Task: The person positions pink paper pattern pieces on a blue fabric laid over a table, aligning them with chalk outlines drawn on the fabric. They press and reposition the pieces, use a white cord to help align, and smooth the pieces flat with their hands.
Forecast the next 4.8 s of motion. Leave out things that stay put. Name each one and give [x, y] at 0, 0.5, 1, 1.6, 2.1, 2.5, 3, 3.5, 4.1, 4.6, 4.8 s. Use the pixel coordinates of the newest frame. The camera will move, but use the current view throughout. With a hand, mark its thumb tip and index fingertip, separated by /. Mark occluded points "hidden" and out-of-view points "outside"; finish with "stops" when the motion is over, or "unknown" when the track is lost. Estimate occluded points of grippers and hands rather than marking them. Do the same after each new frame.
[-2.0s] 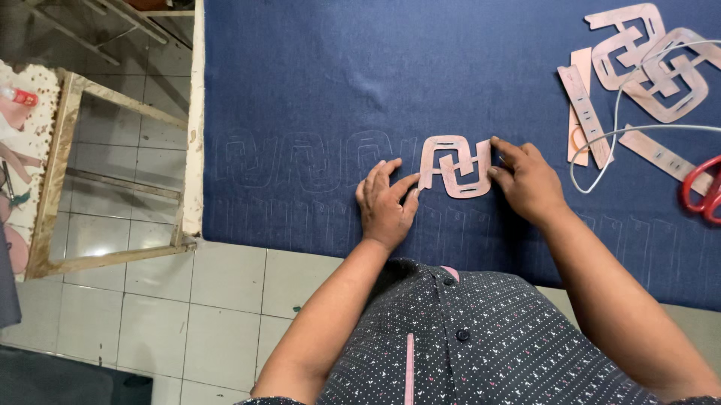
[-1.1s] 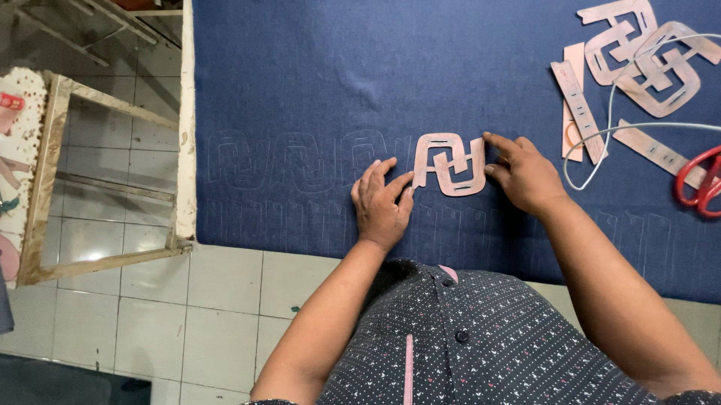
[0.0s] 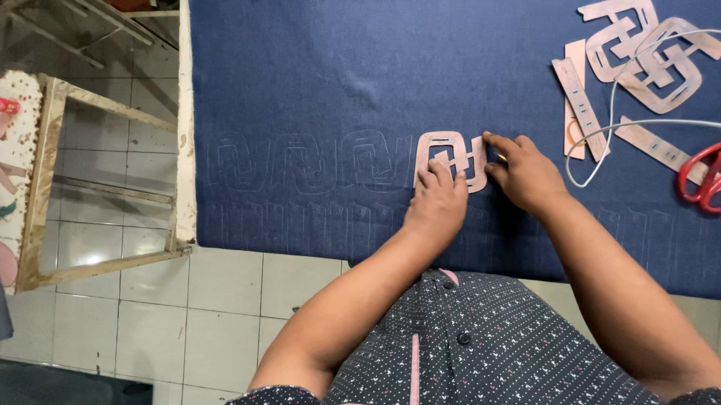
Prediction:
left hand: [453, 193]/[456, 169] [458, 213]/[455, 192] [460, 183]/[433, 165] [453, 193]/[458, 170] [441, 189]/[443, 169] [434, 191]/[441, 176] [423, 181]/[435, 168] [417, 177]/[423, 172] stops
right hand: [490, 168]/[488, 136] [417, 174]/[416, 169] [428, 137]/[424, 137] [472, 150]/[475, 147] [482, 169]/[483, 164] [471, 178]/[472, 173] [467, 159]/[471, 154] [449, 147]/[450, 143] [442, 176]/[442, 171] [437, 194]/[437, 188] [431, 198]/[430, 191]

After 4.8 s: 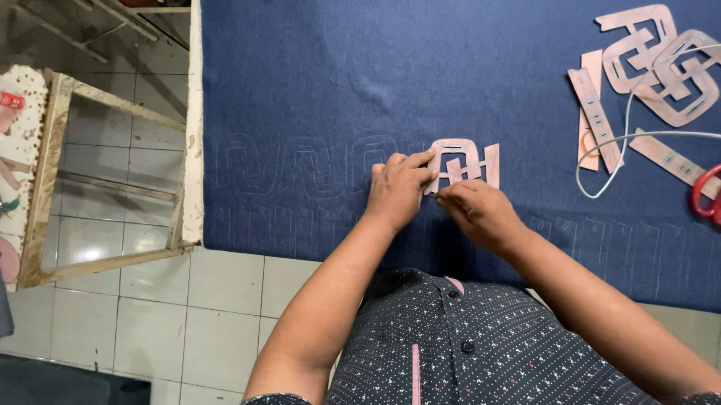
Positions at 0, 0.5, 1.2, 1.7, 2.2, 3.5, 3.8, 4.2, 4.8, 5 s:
left hand: [424, 183]/[432, 179] [432, 184]/[436, 172] [428, 185]/[439, 171] [459, 197]/[453, 173] [461, 197]/[455, 175] [460, 200]/[465, 168] [453, 194]/[461, 170] [436, 181]/[452, 159] [451, 195]/[454, 173] [452, 195]/[454, 172]
right hand: [441, 205]/[439, 198] [463, 175]/[463, 168] [471, 159]/[472, 153] [476, 180]/[479, 175] [495, 168]/[496, 165] [504, 197]/[506, 191] [480, 216]/[478, 208] [456, 183]/[459, 180] [487, 200]/[492, 196] [487, 181]/[490, 177]

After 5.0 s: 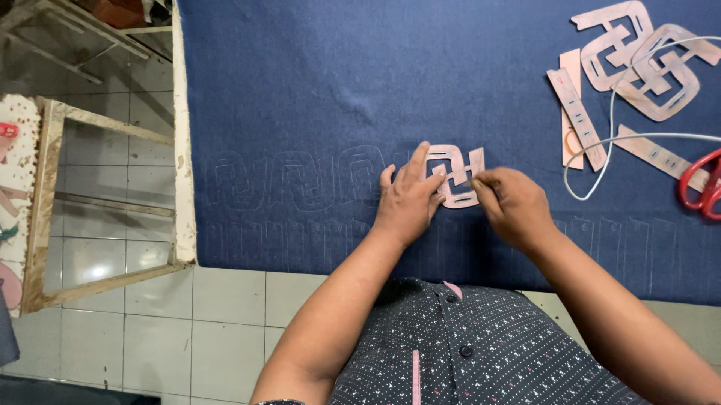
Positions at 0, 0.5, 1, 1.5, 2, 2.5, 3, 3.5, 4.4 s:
pink interlocking-loop pattern piece: [451, 175] [451, 176] [450, 195] [501, 177] [502, 183] [514, 182] [516, 177] [514, 171] [513, 173]
pink interlocking-loop pattern piece: [614, 46] [614, 46] [614, 46] [614, 46] [627, 31] stops
greyish pink interlocking-loop pattern piece: [660, 72] [660, 72] [660, 72] [660, 72] [670, 61] [688, 49] stops
pink slotted paper strip: [577, 119] [577, 119] [577, 119] [577, 119] [607, 55] [628, 45] stops
plain peach paper strip: [571, 109] [571, 109] [571, 109] [571, 109] [606, 47] [621, 50] stops
left hand: [442, 199]/[443, 176] [440, 195]/[441, 174] [434, 200]/[412, 166] [482, 223]/[463, 192] [470, 209]/[463, 188] [474, 211]/[471, 183] [479, 208]/[475, 185] stops
right hand: [475, 185]/[478, 180] [450, 155]/[453, 150] [445, 171]/[440, 153] [548, 192]/[541, 195] [573, 116]/[563, 103] [568, 153]/[588, 115] [553, 194]/[561, 157] [552, 186]/[558, 143] [550, 188]/[555, 142]

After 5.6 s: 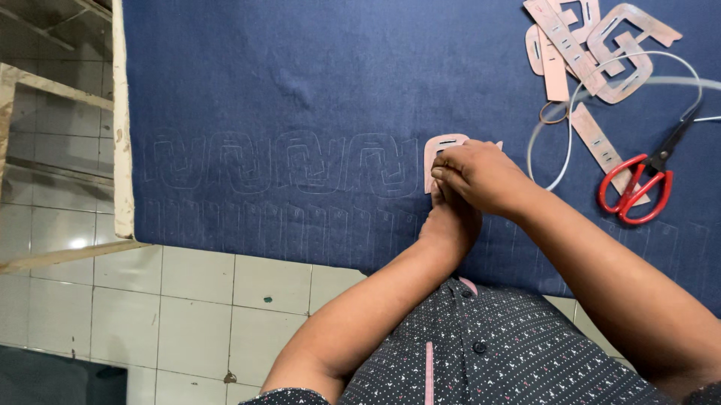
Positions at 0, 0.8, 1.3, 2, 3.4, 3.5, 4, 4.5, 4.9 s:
left hand: [462, 216]/[463, 186] [473, 193]/[454, 167] [458, 196]/[463, 168] [441, 191]/[444, 172] [432, 183]/[431, 166] [432, 186]/[427, 174] stops
right hand: [437, 173]/[441, 169] [443, 148]/[440, 138] [487, 161]/[491, 160] [494, 185]/[490, 179] [447, 159]/[444, 153] [450, 171]/[447, 166] [455, 199]/[453, 192] [451, 193]/[450, 184] [453, 174]/[454, 171]

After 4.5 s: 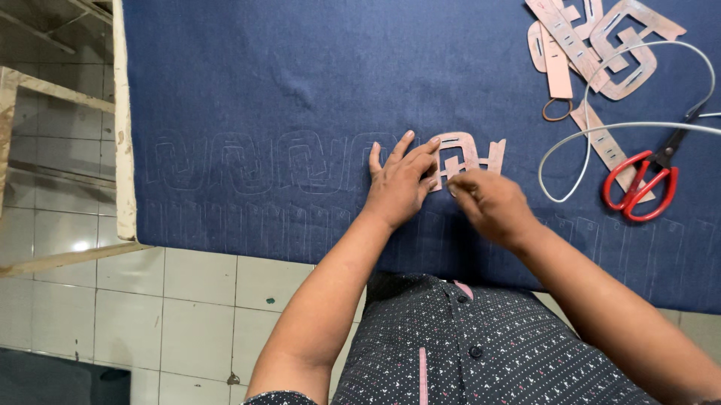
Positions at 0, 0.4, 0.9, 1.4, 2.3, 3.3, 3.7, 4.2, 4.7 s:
left hand: [433, 183]/[431, 171] [434, 181]/[433, 171] [436, 183]/[449, 168] [454, 191]/[452, 169] [451, 188]/[468, 162] [451, 191]/[465, 162] [451, 191]/[456, 164] [437, 181]/[452, 163] [449, 189]/[452, 164]
right hand: [454, 191]/[453, 183] [456, 173]/[457, 170] [471, 157]/[472, 153] [473, 183]/[470, 174] [498, 155]/[498, 151] [506, 179]/[505, 171] [479, 212]/[481, 206] [457, 183]/[456, 178] [483, 201]/[480, 192]

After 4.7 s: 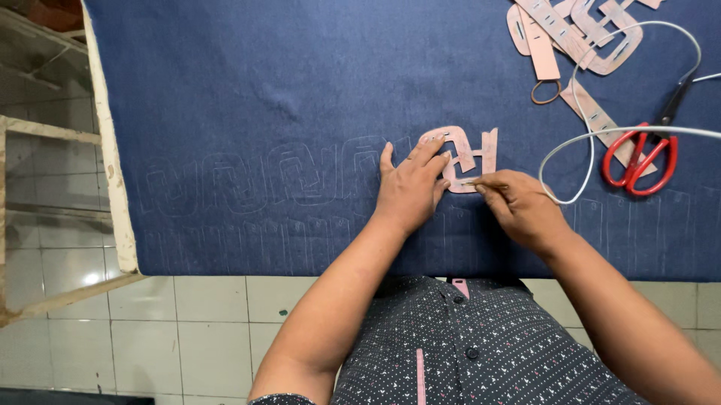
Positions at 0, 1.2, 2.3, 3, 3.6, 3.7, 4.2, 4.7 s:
pink interlocking-loop pattern piece: [458, 160] [455, 161] [533, 150] [529, 176] [527, 157] stops
pink slotted strip with notched end: [606, 128] [606, 124] outside stops
red-handled scissors: [655, 135] [655, 135] outside stops
left hand: [446, 183]/[446, 158] [437, 184]/[437, 160] [495, 183]/[487, 152] [518, 220]/[523, 195] [485, 186]/[484, 158] [487, 187]/[484, 156] [483, 188]/[485, 163] [483, 189]/[485, 164]
right hand: [482, 191]/[478, 183] [538, 150]/[535, 133] [564, 146]/[578, 109] [546, 175]/[536, 152] [550, 188]/[556, 159] [551, 188]/[556, 159] [567, 162]/[562, 127] [566, 160]/[558, 123]

